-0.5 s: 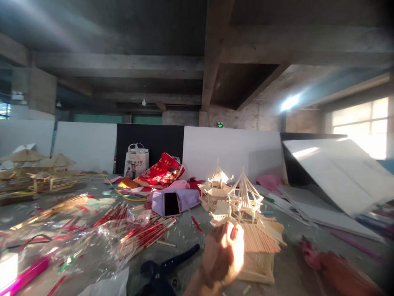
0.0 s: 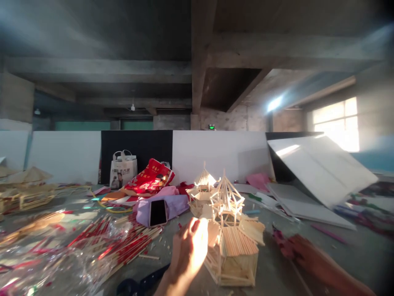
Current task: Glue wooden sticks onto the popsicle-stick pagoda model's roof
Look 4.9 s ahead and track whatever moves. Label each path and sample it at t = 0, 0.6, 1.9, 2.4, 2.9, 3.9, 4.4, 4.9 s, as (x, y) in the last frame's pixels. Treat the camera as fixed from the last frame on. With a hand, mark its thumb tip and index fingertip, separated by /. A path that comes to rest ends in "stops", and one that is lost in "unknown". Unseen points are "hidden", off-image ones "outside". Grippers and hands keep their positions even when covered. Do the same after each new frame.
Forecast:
left hand: (201, 227)/(206, 224) (200, 225)/(203, 222) (193, 218)/(196, 216) (194, 223)/(194, 220) unknown

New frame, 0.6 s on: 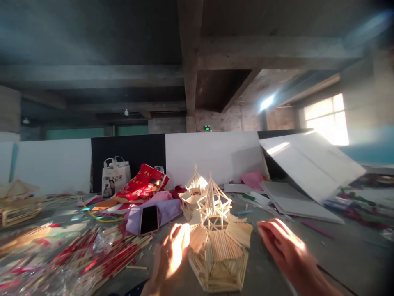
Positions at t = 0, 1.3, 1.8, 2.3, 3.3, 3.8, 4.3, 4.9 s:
left hand: (184, 232)/(188, 227) (177, 224)/(180, 222) (178, 230)/(180, 226) unknown

